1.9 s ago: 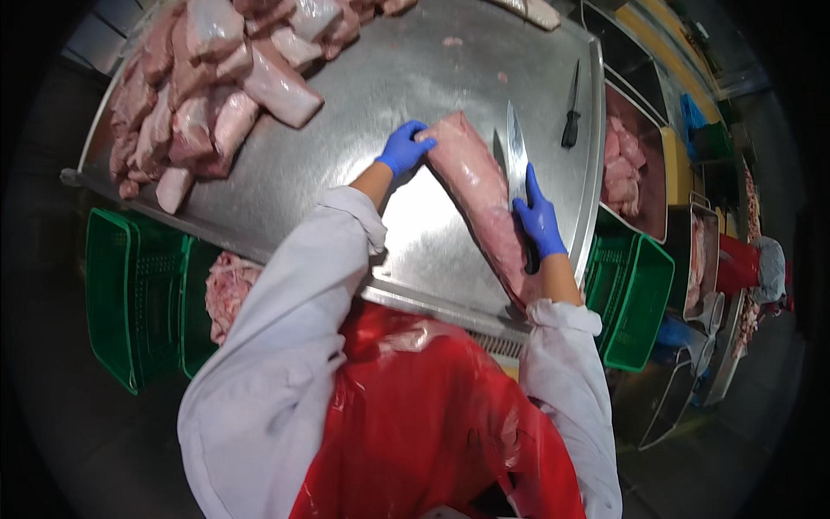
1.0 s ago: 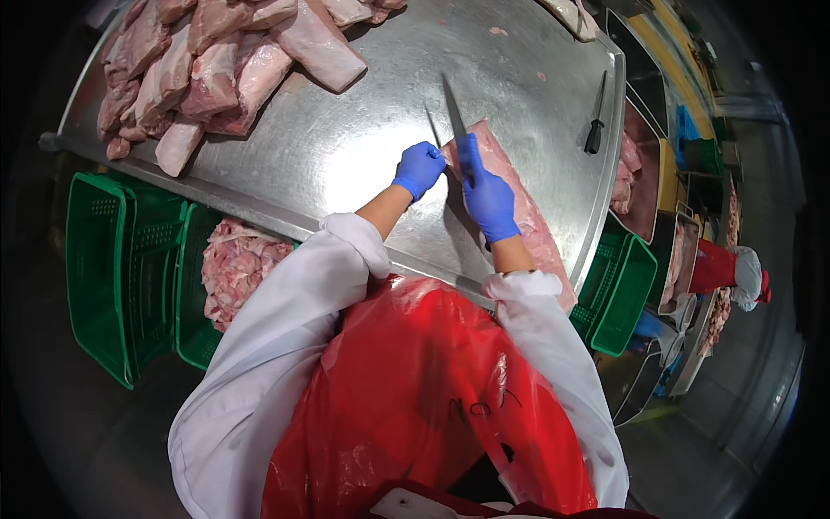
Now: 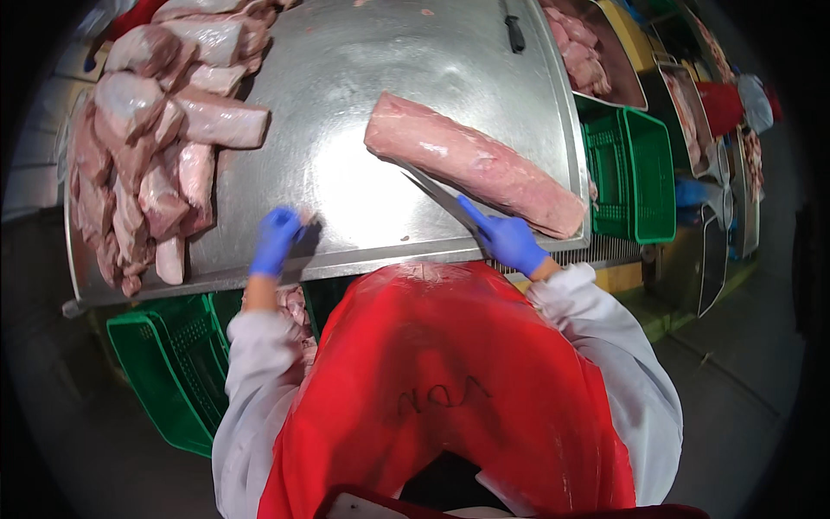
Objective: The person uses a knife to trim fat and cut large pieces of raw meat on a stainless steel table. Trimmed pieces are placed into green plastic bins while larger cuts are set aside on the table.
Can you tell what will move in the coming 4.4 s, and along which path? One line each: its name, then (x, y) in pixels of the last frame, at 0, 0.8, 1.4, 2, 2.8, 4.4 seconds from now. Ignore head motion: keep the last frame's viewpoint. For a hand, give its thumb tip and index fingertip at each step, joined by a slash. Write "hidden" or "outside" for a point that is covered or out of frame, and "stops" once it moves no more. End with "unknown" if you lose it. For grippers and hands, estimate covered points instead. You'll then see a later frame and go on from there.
large butcher knife with black handle: (449, 205) (613, 245) (583, 195) (541, 120) (520, 119) (524, 155)
long pork loin: (476, 161) (488, 159) (471, 113) (459, 127) (459, 127) (484, 120)
left hand: (299, 214)/(296, 224) (440, 140)/(445, 128) (405, 133)/(416, 81) (406, 159)/(406, 123) (412, 164)/(405, 124) (475, 103)/(468, 99)
right hand: (482, 231)/(465, 198) (594, 267)/(620, 252) (573, 220)/(587, 200) (536, 146)/(554, 119) (505, 147)/(527, 124) (522, 181)/(537, 148)

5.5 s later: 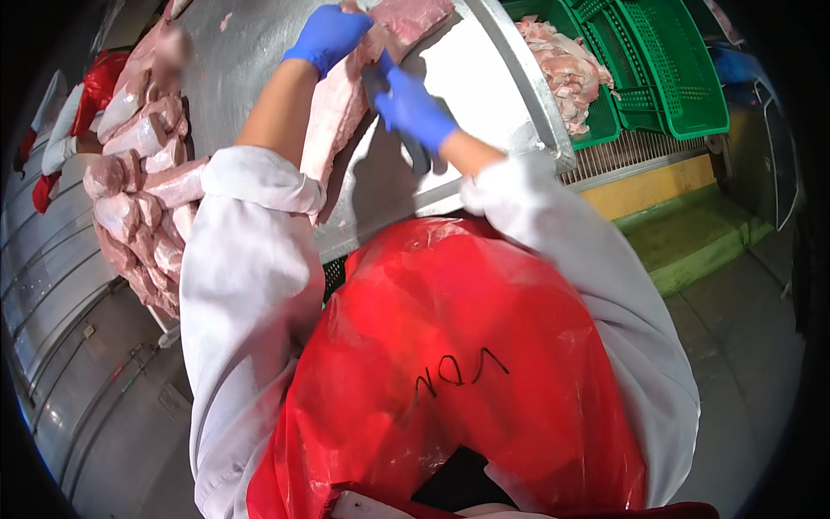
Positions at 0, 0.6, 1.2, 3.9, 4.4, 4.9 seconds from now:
large butcher knife with black handle: (380, 86) (377, 45) (382, 116) (311, 260) (336, 227) (289, 226)
long pork loin: (350, 84) (336, 94) (339, 94) (340, 80) stops
long strip of pork fat: (363, 26) (339, 42) (341, 46) (185, 137) (349, 166) (339, 169)
small pink meat piece: hidden hidden hidden hidden (305, 222) (286, 231)
left hand: (357, 24)/(354, 29) (318, 30)/(322, 35) (317, 26)/(325, 31) (74, 284)/(77, 247) (299, 233)/(293, 226) (280, 237)/(282, 231)
right hand: (372, 91)/(377, 66) (371, 47)/(369, 12) (387, 126)/(374, 82) (354, 263)/(314, 245) (377, 229)/(338, 212) (320, 217)/(289, 221)

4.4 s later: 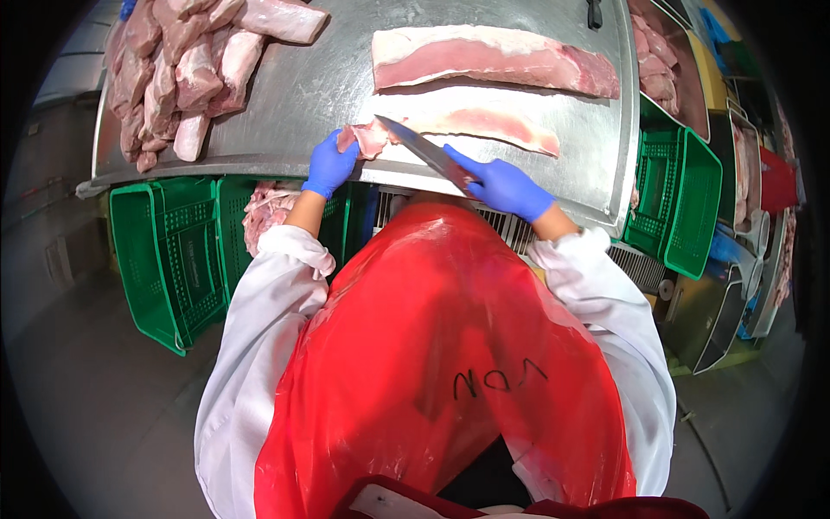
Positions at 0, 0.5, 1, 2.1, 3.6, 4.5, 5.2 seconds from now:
large butcher knife with black handle: (434, 157) (363, 127) (508, 131) (682, 203) (486, 50) (588, 98) (477, 79)
long strip of pork fat: (460, 122) (458, 117) (458, 117) (659, 155) hidden hidden hidden
small pink meat piece: (367, 138) (344, 131) hidden hidden hidden hidden hidden
left hand: (356, 143)/(349, 134) (336, 132)/(337, 129) (335, 170)/(321, 153) (520, 133)/(520, 142) (373, 121)/(377, 124) (448, 76)/(452, 82) (440, 86)/(441, 92)
right hand: (471, 185)/(450, 147) (400, 141)/(368, 123) (527, 177)/(526, 134) (653, 215)/(672, 205) (539, 39)/(483, 41) (639, 109)/(595, 83) (516, 90)/(481, 70)

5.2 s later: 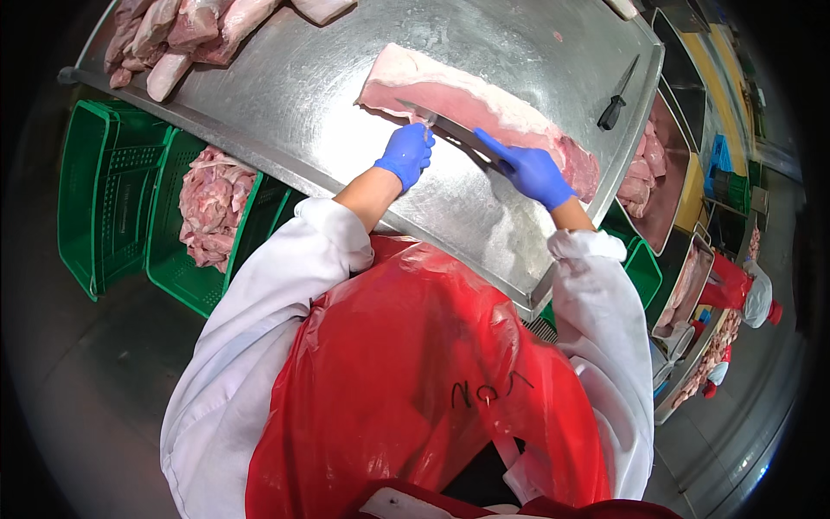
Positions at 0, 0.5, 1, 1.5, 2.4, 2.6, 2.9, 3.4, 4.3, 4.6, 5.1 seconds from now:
large butcher knife with black handle: (464, 136) (364, 116) (560, 155) (543, 186) (551, 179) (551, 171) (550, 154) (568, 206) (499, 160) (480, 153) (472, 105)
long pork loin: (485, 113) (485, 113) (485, 113) (488, 125) (485, 125) (485, 125) (482, 122) (460, 103) (485, 113) stops
thin meat trimming: (418, 119) (351, 95) hidden hidden hidden hidden hidden hidden hidden hidden hidden
long strip of pork fat: hidden hidden hidden hidden hidden (581, 149) (581, 149) (581, 140) (581, 124) (595, 132) (598, 130)
left hand: (425, 126)/(423, 134) (344, 92)/(341, 112) (232, 144)/(218, 128) (422, 69)/(414, 53) (418, 66)/(413, 52) (417, 66)/(413, 52) (416, 65)/(411, 51) (548, 147)/(547, 125) (565, 105)/(553, 100) (590, 98)/(580, 101) (623, 85)/(609, 89)
right hand: (495, 161)/(472, 130) (390, 145)/(372, 114) (544, 173)/(574, 151) (534, 198)/(559, 174) (542, 193)/(567, 171) (539, 186)/(562, 166) (534, 165)/(560, 148) (547, 215)/(579, 206) (490, 175)/(521, 148) (471, 169)/(505, 141) (466, 119)/(492, 102)

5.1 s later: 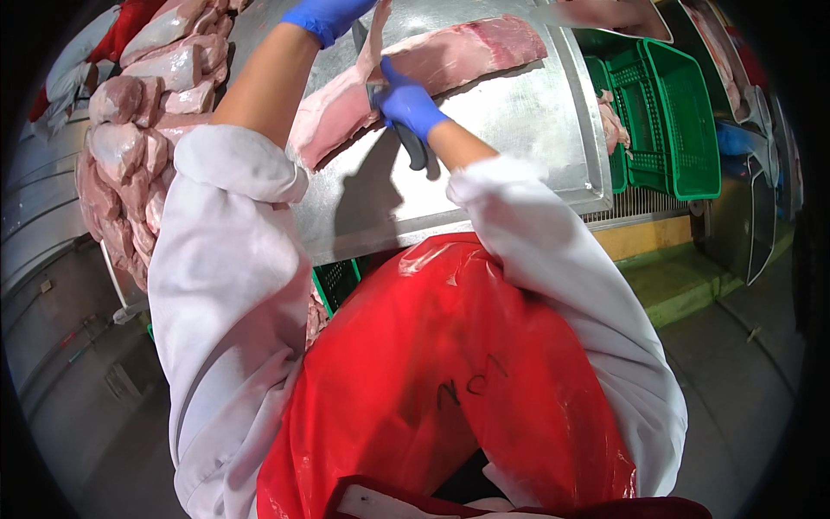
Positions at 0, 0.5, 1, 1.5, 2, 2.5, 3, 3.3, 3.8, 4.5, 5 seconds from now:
large butcher knife with black handle: (376, 91) (347, 142) (313, 131) (303, 191) (386, 95) (485, 29) (487, 64) (544, 91) (468, 28) (487, 62) (482, 35)
long pork loin: (411, 73) (408, 75) (402, 75) (406, 68) (406, 68) (414, 92) (417, 113) (442, 109) (435, 99) (431, 90) (435, 93)
long strip of pork fat: (375, 32) (206, 121) (150, 171) (371, 6) hidden hidden hidden hidden hidden hidden hidden
small meat scrap: hidden hidden hidden hidden hidden hidden hidden hidden (438, 18) (414, 1) (433, 27)
left hand: outside outside (84, 71)/(84, 76) unknown
right hand: (381, 106)/(389, 71) (352, 155)/(352, 113) (326, 146)/(321, 106) (305, 203)/(289, 170) (395, 122)/(392, 76) (483, 44)/(490, 13) (496, 90)/(495, 52) (539, 113)/(551, 72) (471, 43)/(478, 16) (499, 82)/(497, 47) (481, 52)/(493, 19)

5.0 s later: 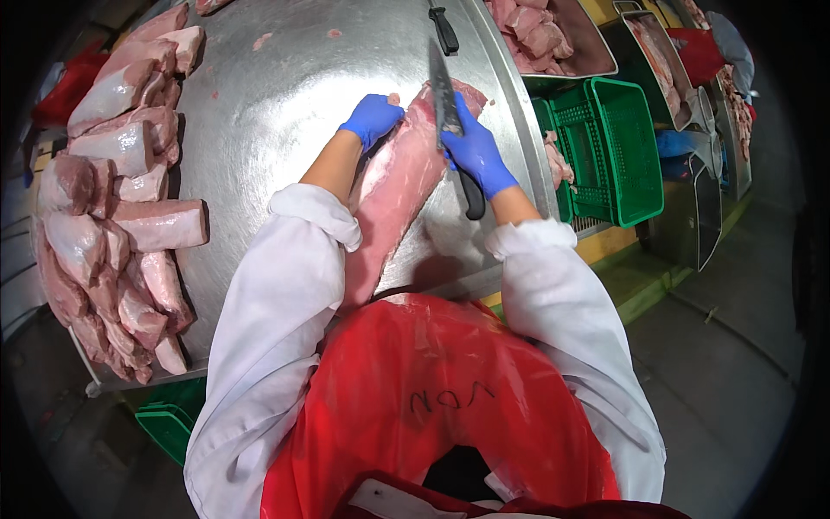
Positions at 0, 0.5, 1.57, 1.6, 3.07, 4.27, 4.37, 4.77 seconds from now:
large butcher knife with black handle: (446, 114) (422, 151) (381, 271) (381, 274) (347, 324) (418, 211) (417, 244) (470, 277)
long pork loin: (401, 179) (395, 190) (337, 237) (330, 246) (364, 247) (364, 247) (364, 247) (404, 222)
small meat scrap: (394, 99) (410, 90) hidden hidden (341, 145) stops
long pink strip of fat and meat: (403, 122) (404, 128) (303, 190) (295, 197) hidden hidden hidden hidden
left hand: (402, 101)/(399, 118) (413, 91)/(405, 108) (307, 82)/(305, 92) (291, 88)/(287, 98) unknown
right hand: (445, 134)/(457, 94) (427, 171)/(421, 131) (388, 269)/(380, 224) (389, 278)/(379, 232) (373, 330)/(343, 302) (426, 237)/(424, 188) (424, 278)/(427, 228) (463, 310)/(485, 257)

